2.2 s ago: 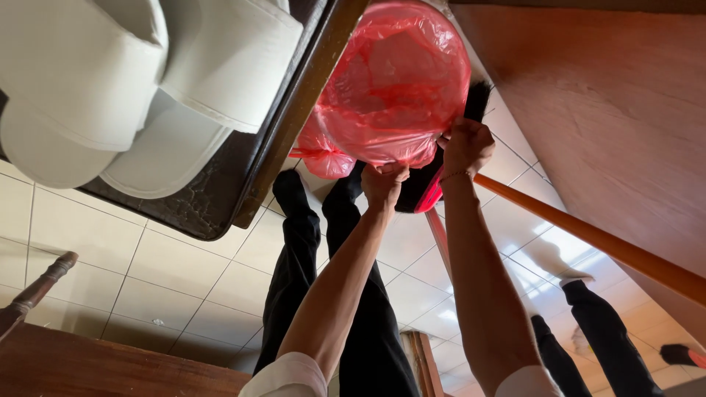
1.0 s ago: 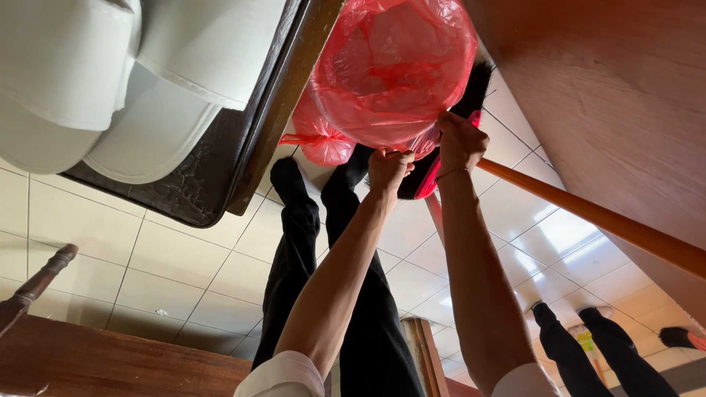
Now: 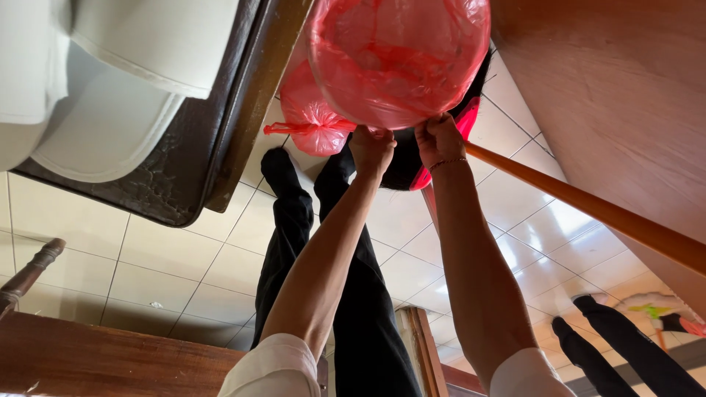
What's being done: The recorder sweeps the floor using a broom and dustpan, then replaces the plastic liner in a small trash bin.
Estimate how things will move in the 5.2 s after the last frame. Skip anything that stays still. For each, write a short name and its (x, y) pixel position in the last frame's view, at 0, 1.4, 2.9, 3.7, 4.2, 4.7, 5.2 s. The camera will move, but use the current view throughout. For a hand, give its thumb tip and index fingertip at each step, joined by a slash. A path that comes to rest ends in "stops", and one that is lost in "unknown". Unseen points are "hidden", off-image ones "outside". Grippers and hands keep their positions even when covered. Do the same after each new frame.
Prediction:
red plastic bin liner: (397, 53) (405, 58) (407, 52) (415, 43) (419, 48) (424, 51) (412, 51)
left hand: (390, 128)/(383, 131) (343, 114)/(339, 117) (389, 81)/(391, 81) (378, 51)/(370, 54) (384, 36)/(355, 7) (393, 30)/outside (389, 49)/(360, 31)
right hand: (428, 121)/(436, 113) (448, 110)/(453, 94) (420, 41)/(399, 24) (406, 93)/(396, 76) (427, 56)/(426, 25) (417, 34)/outside (424, 55)/(449, 16)

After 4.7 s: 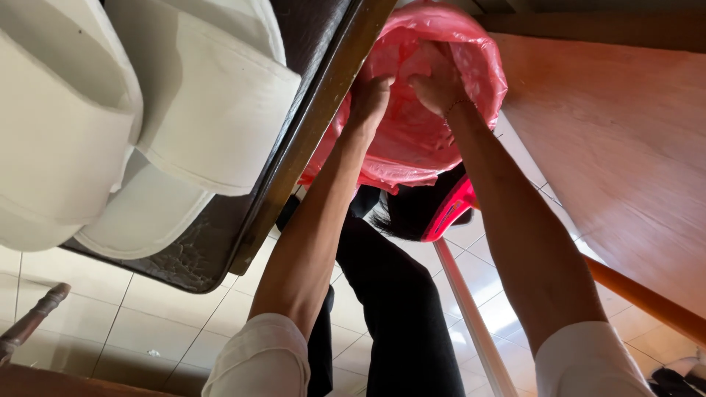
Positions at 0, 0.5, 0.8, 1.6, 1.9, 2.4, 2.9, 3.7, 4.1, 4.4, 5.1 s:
tied red trash bag: (318, 160) (318, 160) (318, 160) (332, 158) (331, 169) (414, 184) (427, 178) outside stops
pink broom with orange handle: (601, 273) (601, 273) (601, 273) (601, 273) (601, 273) (601, 273) (601, 273) outside hidden outside outside
black dustpan with long white handle: (441, 245) (441, 245) (441, 245) (441, 245) (441, 245) (441, 245) (460, 242) (518, 304) (526, 302) (515, 295) (514, 311)
left hand: (393, 76)/(367, 39) (390, 92)/(363, 77) (381, 100)/(385, 85) (327, 182)/(329, 165) (334, 191)/(330, 186) (395, 183)/(389, 179) (425, 207)/(418, 183) unknown
right hand: (414, 80)/(417, 35) (422, 97)/(444, 64) (428, 99)/(428, 86) (380, 227)/(381, 219) (389, 243)/(393, 235) (460, 284)/(496, 313) (477, 303)/(494, 300) outside/(526, 392) outside outside/(513, 392) outside

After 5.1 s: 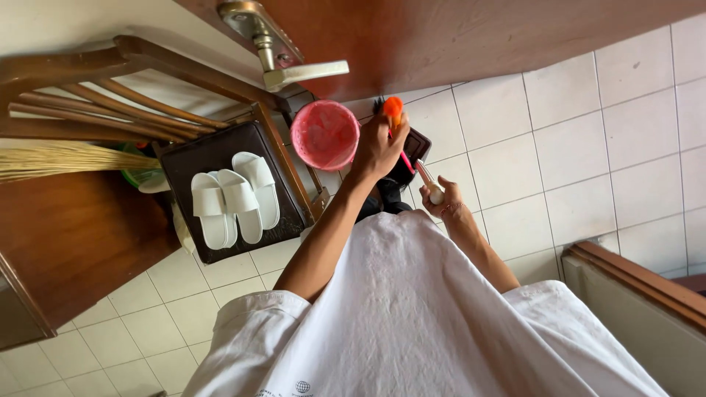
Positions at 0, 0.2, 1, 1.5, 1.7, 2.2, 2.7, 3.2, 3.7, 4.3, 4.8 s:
tied red trash bag: (377, 147) (377, 147) (377, 147) (377, 147) (377, 147) (386, 127) (455, 150) (591, 174) outside outside outside
pink broom with orange handle: (396, 130) (388, 137) (394, 148) (413, 152) (397, 158) (402, 155) (505, 186) (678, 232) outside outside outside
black dustpan with long white handle: (418, 157) (420, 159) (425, 157) (427, 168) (421, 160) (419, 161) (464, 188) (548, 211) (662, 188) outside outside
left hand: (406, 115)/(399, 129) (397, 125)/(396, 130) (413, 149)/(410, 150) (436, 158)/(432, 155) (418, 162)/(415, 159) (429, 163)/(426, 157) (550, 208)/(544, 199) outside outside outside outside
right hand: (437, 177)/(424, 185) (442, 183)/(435, 188) (445, 189)/(437, 190) (441, 202)/(432, 202) (422, 187)/(415, 189) (448, 200)/(438, 202) (494, 234)/(479, 229) (566, 267)/(550, 259) (665, 236)/(652, 226) outside outside

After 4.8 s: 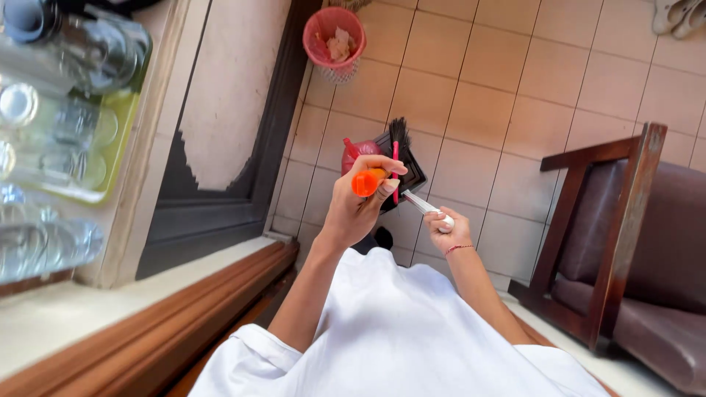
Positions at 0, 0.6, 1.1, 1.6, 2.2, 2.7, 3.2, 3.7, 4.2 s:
tied red trash bag: (360, 154) (384, 40) outside hidden hidden (358, 20) stops
pink broom with orange handle: (377, 176) outside outside outside outside outside outside outside outside
black dustpan with long white handle: (409, 181) (432, 36) outside outside outside outside outside stops
left hand: (393, 175)/(393, 164) outside outside outside outside outside outside outside outside
right hand: (442, 205)/(427, 206) (471, 43)/(456, 50) outside outside outside outside outside outside outside

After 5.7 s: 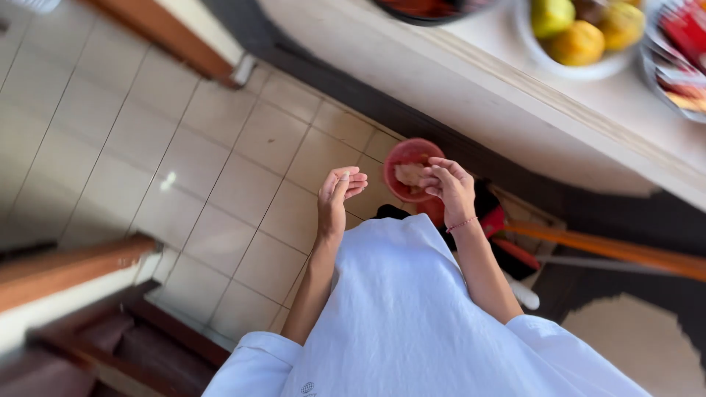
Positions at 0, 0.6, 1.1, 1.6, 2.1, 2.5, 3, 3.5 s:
left hand: (343, 174)/(356, 170) (121, 161)/(140, 149) (4, 170)/(20, 173) outside outside outside outside outside
right hand: (435, 166)/(429, 160) (248, 77)/(243, 79) (49, 73)/(53, 78) outside outside outside outside outside

